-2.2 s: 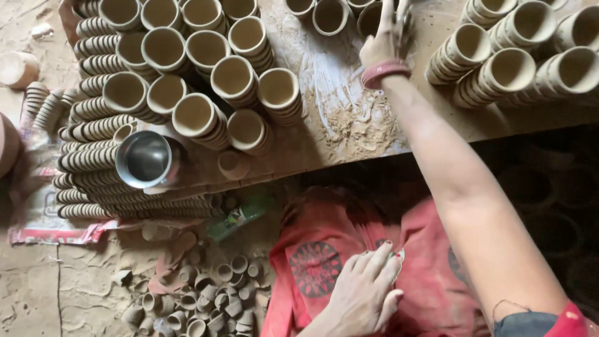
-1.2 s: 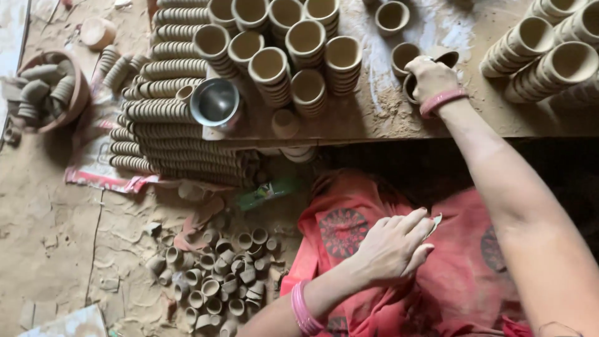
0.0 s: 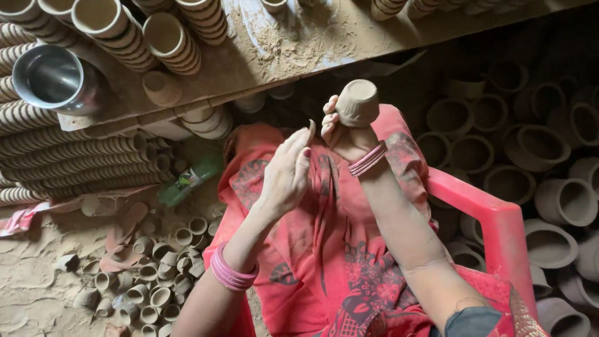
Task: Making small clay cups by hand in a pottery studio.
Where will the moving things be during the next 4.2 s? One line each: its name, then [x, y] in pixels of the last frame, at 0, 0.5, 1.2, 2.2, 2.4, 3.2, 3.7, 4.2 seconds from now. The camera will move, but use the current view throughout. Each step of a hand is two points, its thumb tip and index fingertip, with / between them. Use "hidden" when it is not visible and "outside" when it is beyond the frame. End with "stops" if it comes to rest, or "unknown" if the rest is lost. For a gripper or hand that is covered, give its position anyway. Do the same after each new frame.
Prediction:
small ribbed clay cup: [358, 103] [334, 137] [282, 159] [289, 160] [287, 165] [302, 149] [316, 144] [312, 143]
clay-stained sanding sheet: [311, 132] [283, 146] [263, 138] [266, 144] [273, 137] [278, 152] [269, 154] [275, 144]
left hand: [306, 151]/[307, 129] [250, 135]/[279, 128] [234, 141]/[266, 121] [239, 139]/[275, 120] [245, 138]/[278, 120] [254, 142]/[284, 124] [290, 166]/[282, 126] [312, 166]/[289, 128]
right hand: [352, 101]/[337, 97] [331, 128]/[330, 112] [294, 178]/[293, 158] [282, 185]/[293, 144] [288, 193]/[302, 133] [309, 168]/[306, 146] [316, 170]/[311, 159] [309, 175]/[306, 151]

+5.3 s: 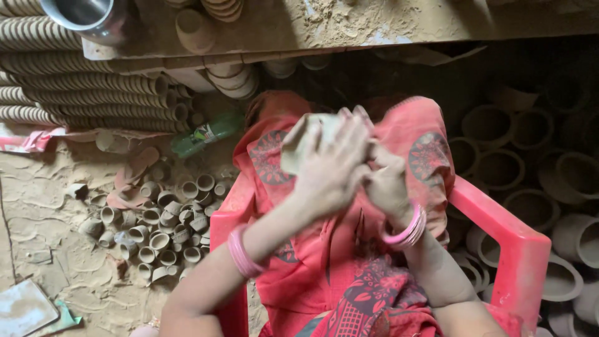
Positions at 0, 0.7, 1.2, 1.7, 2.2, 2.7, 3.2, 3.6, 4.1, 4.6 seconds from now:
small ribbed clay cup: hidden [361, 150] [360, 143] [350, 149] [352, 151] [366, 155] [364, 134] [356, 147] [368, 148] [352, 145]
clay-stained sanding sheet: [304, 140] [345, 129] [312, 130] [326, 134] [329, 138] [310, 137] [311, 153] [341, 131] [307, 135] [329, 169]
left hand: [361, 161]/[360, 118] [333, 132]/[345, 114] [353, 148]/[357, 119] [312, 126]/[333, 107] [323, 138]/[341, 115] [362, 163]/[363, 126] [361, 174]/[365, 143] [332, 135]/[347, 119] [360, 163]/[361, 130] [327, 134]/[345, 124]
right hand: [354, 165]/[348, 151] [368, 171]/[361, 156] [367, 164]/[357, 148] [358, 170]/[353, 153] [358, 170]/[354, 155] [357, 167]/[356, 152] [364, 160]/[362, 144] [361, 165]/[357, 152] [362, 160]/[360, 147] [355, 172]/[349, 153]

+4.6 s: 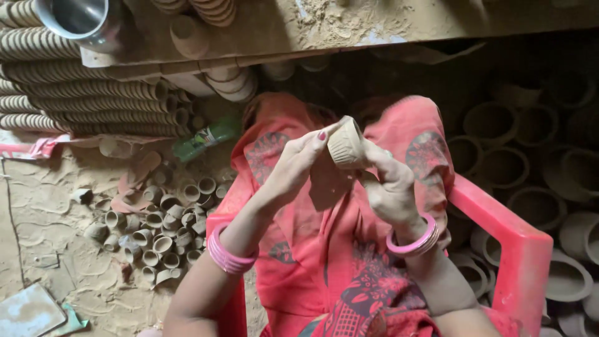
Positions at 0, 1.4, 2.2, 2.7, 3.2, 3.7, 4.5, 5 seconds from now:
small ribbed clay cup: [347, 144] [342, 162] [359, 140] [363, 126] [339, 155] [361, 155] [334, 157] [338, 151]
clay-stained sanding sheet: [326, 168] hidden [318, 130] [322, 137] [321, 142] [291, 146] [304, 186] [318, 140]
left hand: [323, 134]/[342, 124] [338, 144]/[342, 113] [308, 139]/[324, 107] [352, 161]/[333, 111] [302, 124]/[325, 99] [352, 161]/[346, 114] [326, 121]/[325, 81] [304, 124]/[332, 102]
right hand: [351, 171]/[345, 153] [345, 175]/[339, 161] [373, 159]/[362, 136] [354, 159]/[351, 152] [338, 178]/[335, 159] [348, 173]/[344, 163] [346, 177]/[337, 166] [343, 176]/[338, 160]

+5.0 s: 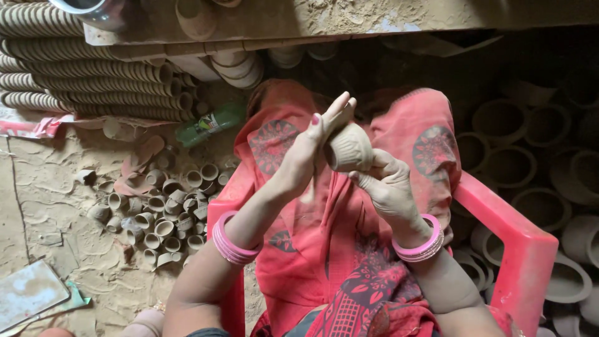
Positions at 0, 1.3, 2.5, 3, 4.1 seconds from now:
small ribbed clay cup: [349, 148] hidden [334, 178] [347, 177] [380, 170]
clay-stained sanding sheet: [329, 136] [309, 153] [320, 174] [319, 165] [314, 148]
left hand: [317, 118]/[345, 97] [374, 171]/[374, 126] [348, 150]/[348, 107] [327, 122]/[350, 109] [292, 122]/[312, 92]
right hand: [352, 174]/[348, 157] [360, 171]/[357, 148] [354, 192]/[343, 180] [360, 198]/[357, 185] [376, 171]/[368, 155]

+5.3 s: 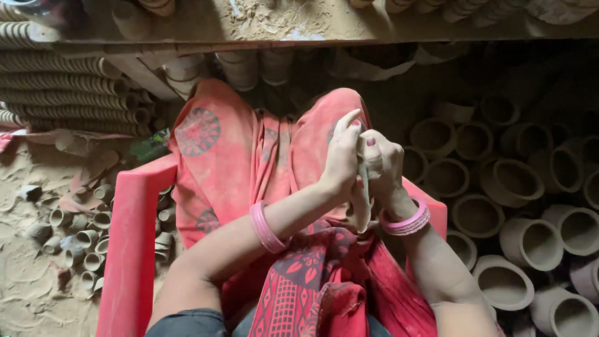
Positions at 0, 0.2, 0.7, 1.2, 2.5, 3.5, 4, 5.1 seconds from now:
clay-stained sanding sheet: [360, 187] [335, 150] [327, 160] [325, 165] [347, 201] [327, 162] [324, 165] [340, 212]
left hand: [356, 130]/[357, 110] [385, 152]/[380, 109] [382, 166]/[400, 136] [385, 176]/[402, 146] [364, 126]/[378, 106] [318, 119]/[328, 112] [393, 218]/[435, 189] [366, 172]/[389, 147]
right hand: [372, 140]/[362, 150] [380, 146]/[354, 142] [373, 151]/[357, 155] [391, 171]/[388, 150] [346, 151]/[340, 151] [383, 146]/[358, 152] [388, 158]/[421, 160] [359, 158]/[346, 165]

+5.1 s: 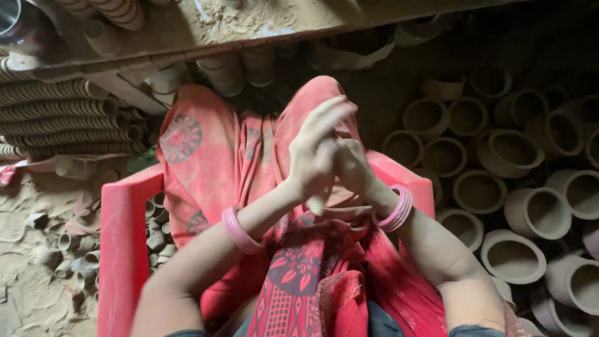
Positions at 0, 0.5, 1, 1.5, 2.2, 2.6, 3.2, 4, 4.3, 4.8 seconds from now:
small ribbed clay cup: hidden hidden hidden [329, 156] [338, 146] [345, 138] [362, 148] [344, 149] [354, 136] [352, 131]
clay-stained sanding sheet: [318, 197] [299, 164] [310, 184] [315, 157] [306, 119] [315, 158] [287, 118] [302, 117] [344, 149] [351, 150]
left hand: [339, 153]/[356, 123] [335, 125]/[341, 101] [311, 108]/[314, 89] [305, 111]/[314, 101] [343, 152]/[348, 129] [356, 164]/[358, 152] [325, 147]/[344, 138] [328, 174]/[348, 153] [344, 152]/[352, 153] [345, 165]/[354, 147]
right hand: [335, 141]/[325, 151] [329, 124]/[337, 116] [315, 153]/[311, 153] [328, 144]/[328, 144] [327, 145]/[336, 127] [339, 136]/[338, 128] [373, 125]/[350, 131] [327, 149]/[334, 133] [362, 126]/[346, 121] [357, 107]/[339, 126]

